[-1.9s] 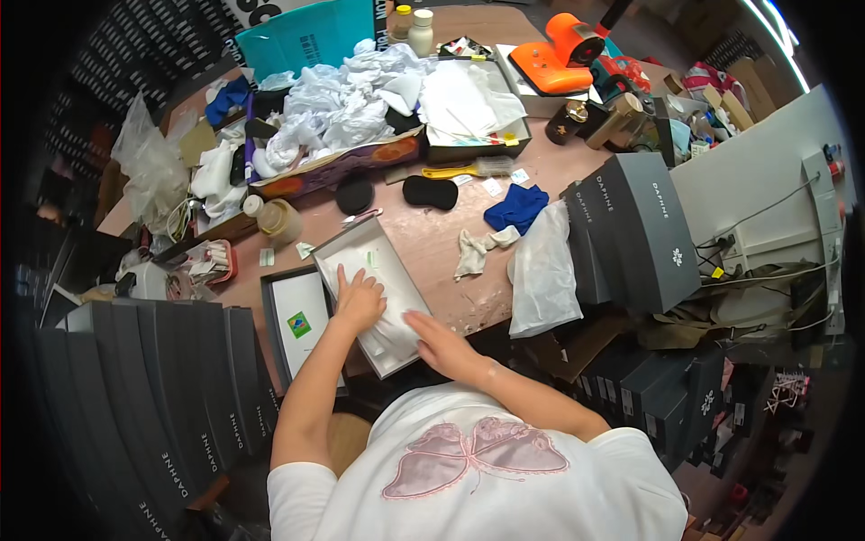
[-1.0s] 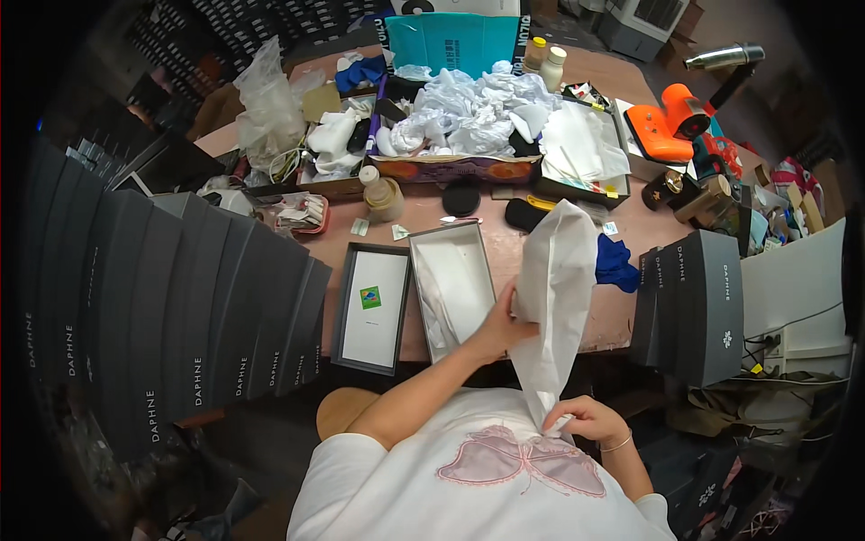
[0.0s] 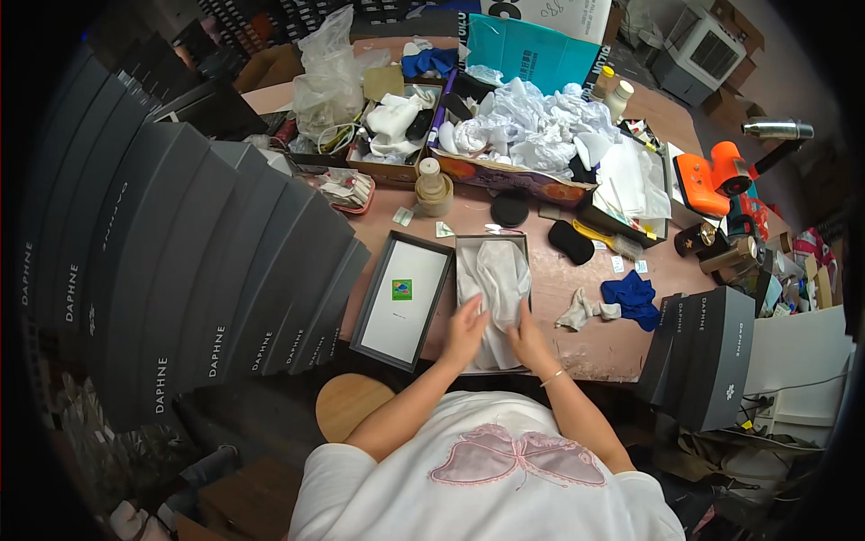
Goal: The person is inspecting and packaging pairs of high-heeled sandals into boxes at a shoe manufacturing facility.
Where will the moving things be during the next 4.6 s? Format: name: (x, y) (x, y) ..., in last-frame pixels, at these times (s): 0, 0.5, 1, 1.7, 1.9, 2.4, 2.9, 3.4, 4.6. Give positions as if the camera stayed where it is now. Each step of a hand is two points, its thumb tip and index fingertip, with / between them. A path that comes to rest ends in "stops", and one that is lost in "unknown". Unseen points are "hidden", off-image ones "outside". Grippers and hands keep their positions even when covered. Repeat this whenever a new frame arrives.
gray shoebox base: (492, 302) (492, 302) (492, 302) (692, 361) (725, 371) hidden hidden hidden hidden
gray DAPHNE shoebox lid: (401, 300) (403, 294) (513, 305) (682, 334) (763, 372) hidden hidden hidden (754, 367)
gray shoebox base: hidden hidden hidden hidden hidden (153, 394) (141, 344) (395, 405) (497, 324)
gray DAPHNE shoebox lid: (128, 264) (128, 264) (128, 264) (128, 264) (128, 264) (128, 264) (157, 198) (434, 351) (391, 315)
left hand: (488, 316)/(476, 292) (417, 327)/(404, 315) (469, 344)/(463, 324) (588, 387)/(602, 351) (643, 433)/(667, 402) (545, 403)/(546, 370) (454, 416)/(441, 390) (375, 386)/(409, 358) (434, 313)/(429, 290)
right hand: (509, 326)/(524, 299) (542, 340)/(546, 317) (540, 320)/(542, 303) (693, 384)/(698, 349) (775, 400)/(764, 391) (626, 382)/(653, 326) (187, 330)/(137, 360) (525, 462)/(487, 464) (531, 328)/(533, 300)

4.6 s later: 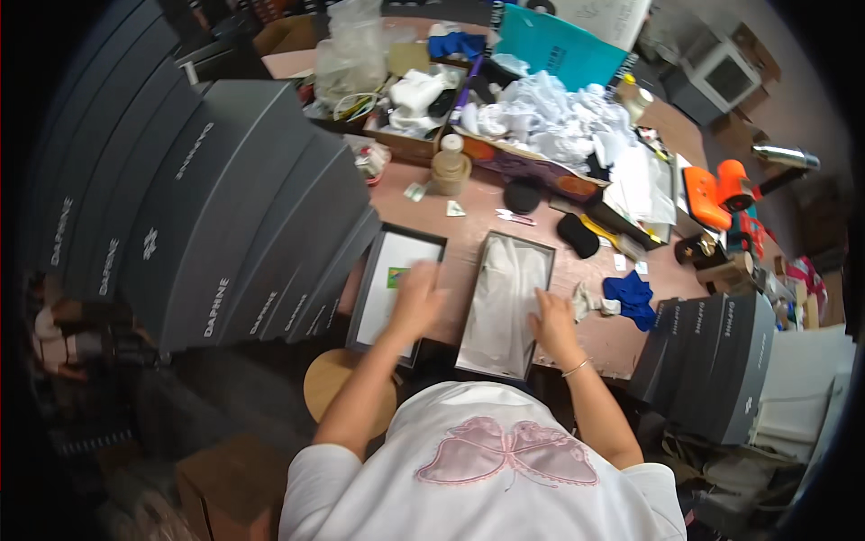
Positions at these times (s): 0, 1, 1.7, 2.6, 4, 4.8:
rose-gold heeled sandal: hidden (520, 309) (474, 346) (467, 344) (501, 311) (491, 323)
white dust bag: (500, 300) (518, 306) (471, 332) (456, 288) (451, 247) (414, 206)
left hand: (442, 292)/(439, 268) (491, 335)/(511, 328) (472, 328)/(486, 316) (449, 303)/(474, 302) (356, 159)/(372, 161) (480, 304)/(499, 304)
right hand: (534, 317)/(539, 289) (556, 301)/(541, 304) (516, 329)/(517, 335) (489, 316)/(491, 310) (551, 359)/(546, 338) (502, 375)/(506, 333)

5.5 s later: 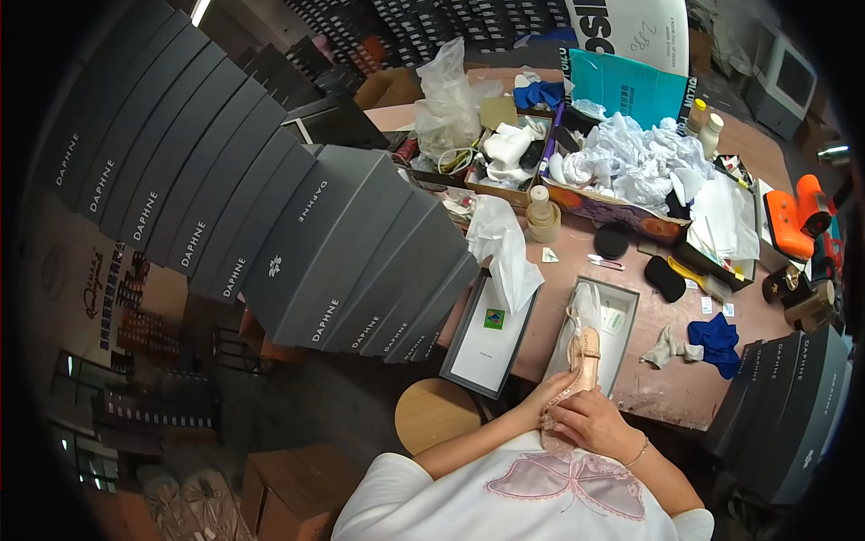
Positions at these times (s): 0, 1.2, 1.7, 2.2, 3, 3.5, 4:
rose-gold heeled sandal: (576, 383) (569, 381) (579, 392) (582, 394) (585, 394) (576, 324) (563, 334)
left hand: (576, 371)/(592, 379) (571, 367)/(583, 374) (583, 380)/(594, 387) (584, 379)/(596, 388) (587, 379)/(598, 388) (560, 316)/(579, 315) (550, 326)/(553, 316)
right hand: (556, 432)/(555, 415) (582, 415)/(579, 398) (581, 427)/(580, 420) (581, 430)/(583, 418) (590, 434)/(590, 421) (575, 405)/(596, 346) (575, 389)/(589, 352)

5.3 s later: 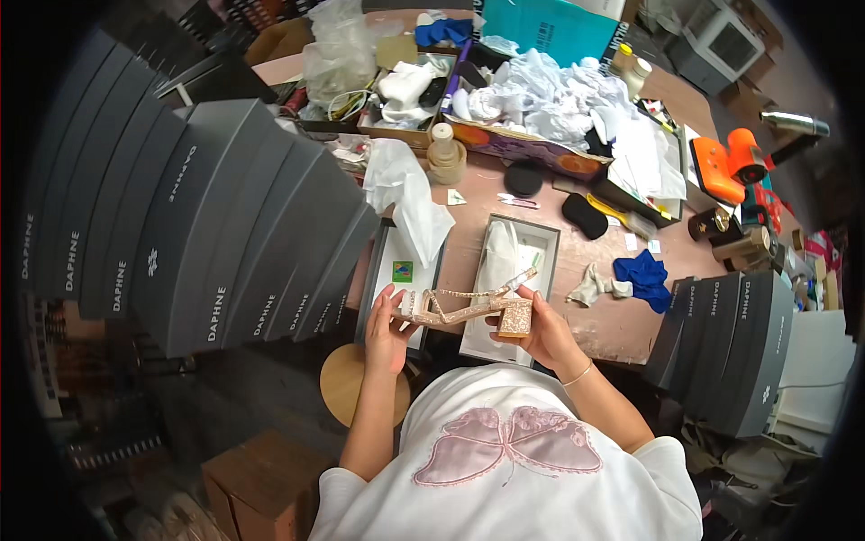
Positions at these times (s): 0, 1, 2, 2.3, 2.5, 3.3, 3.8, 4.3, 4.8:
rose-gold heeled sandal: (466, 311) (401, 253) stops
rose-gold heeled sandal: hidden hidden (506, 290) (492, 282) (488, 309) (492, 359) (544, 323) (561, 345) (571, 334)
white dust bag: (500, 260) (501, 280) (511, 286) (497, 275) (487, 307) (474, 354) (504, 304) (528, 331) (520, 287)
left hand: (385, 298)/(392, 285) (399, 265)/(396, 250) (457, 302)/(461, 293) (445, 296)/(449, 290) (452, 299)/(457, 294) (461, 327)/(475, 329) (455, 276)/(465, 265) (426, 224)/(437, 223) (423, 218)/(440, 220)
right hand: (539, 290)/(510, 285) (487, 320)/(512, 295) (473, 341)/(482, 340) (458, 338)/(464, 316) (492, 305)/(489, 288) (546, 380)/(538, 354) (586, 338)/(590, 339) (599, 357)/(595, 357) (615, 349)/(603, 353)

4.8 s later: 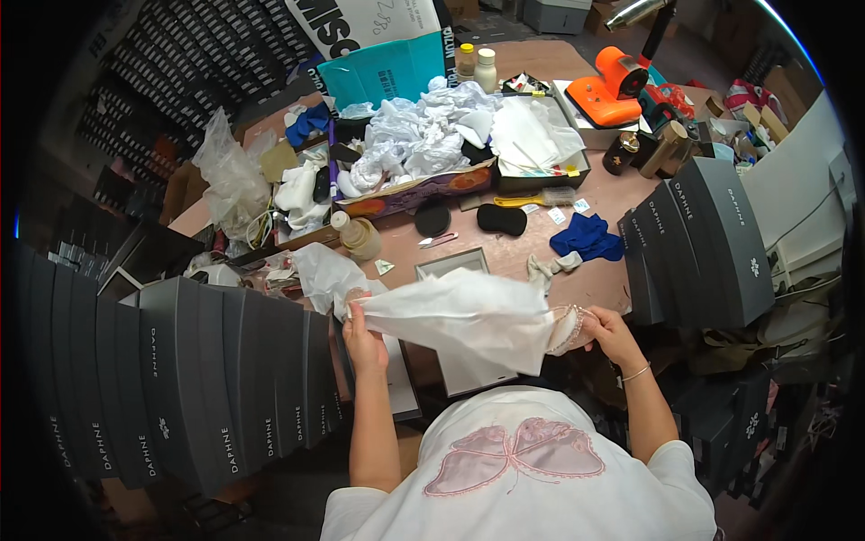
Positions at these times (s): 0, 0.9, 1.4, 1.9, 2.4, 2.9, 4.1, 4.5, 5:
rose-gold heeled sandal: (534, 329) (463, 313) (453, 345) (461, 347) (462, 344) (437, 328) (451, 346) (452, 335) (431, 323)
white dust bag: (462, 316) (461, 298) stops
left hand: (354, 303)/(369, 297) (448, 318)/(468, 302) (429, 332)/(456, 324) (442, 335)/(473, 334) (442, 344)/(477, 341) (448, 335)/(444, 319) (384, 342)/(389, 323) (404, 347)/(402, 322) (420, 320)/(440, 313)
right hand: (580, 318)/(573, 327) (510, 336)/(500, 334) (493, 373)/(486, 356) (481, 392)/(471, 370) (468, 405)/(466, 397) (493, 359)/(487, 328) (518, 352)/(489, 338) (496, 372)/(479, 347) (467, 394)/(463, 344)

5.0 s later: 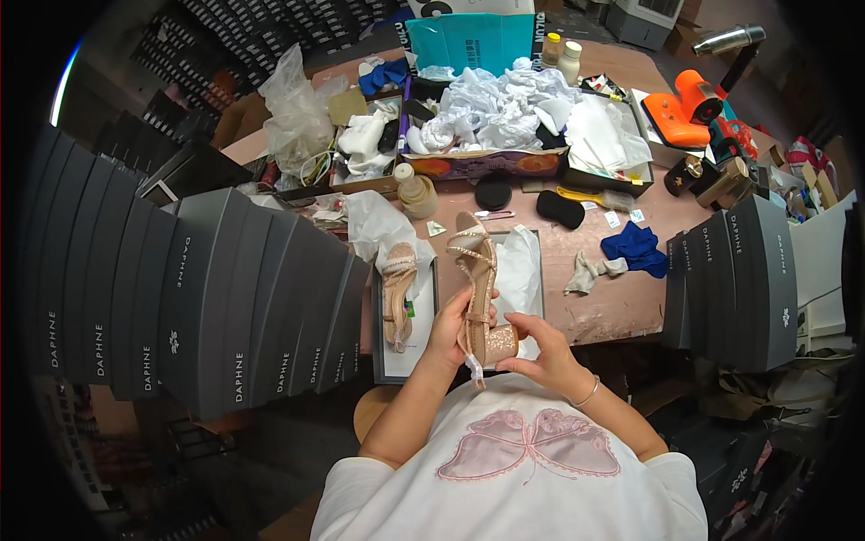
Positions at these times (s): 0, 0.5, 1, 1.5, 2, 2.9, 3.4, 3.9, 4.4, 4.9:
rose-gold heeled sandal: (397, 293) (397, 293) (397, 293) (397, 293) (397, 293) (397, 293) (397, 293) (397, 293) (407, 289) (506, 306)
rose-gold heeled sandal: (480, 291) (468, 289) (582, 319) (600, 326) (552, 368) (567, 327) (593, 282) (615, 293) (576, 275) (576, 275)
white dust bag: (516, 275) (516, 275) (516, 275) (554, 201) (491, 216) (517, 264) (589, 270) (612, 290) (576, 275) (576, 275)
left hand: (468, 286)/(489, 284) (465, 299)/(477, 291) (507, 234)/(498, 236) (546, 250)/(533, 251) (488, 250)/(489, 242) (512, 294)/(536, 271) (591, 374)/(621, 359) (558, 362)/(561, 327) (409, 310)/(408, 307) (397, 245)/(373, 243)
right hand: (500, 369)/(508, 318) (508, 362)/(513, 309) (572, 362)/(567, 326) (591, 374)/(573, 338) (590, 399)/(556, 359) (588, 322)/(562, 315) (579, 299)/(564, 283) (591, 295)/(595, 280) (470, 347)/(473, 305) (524, 348)/(516, 318)

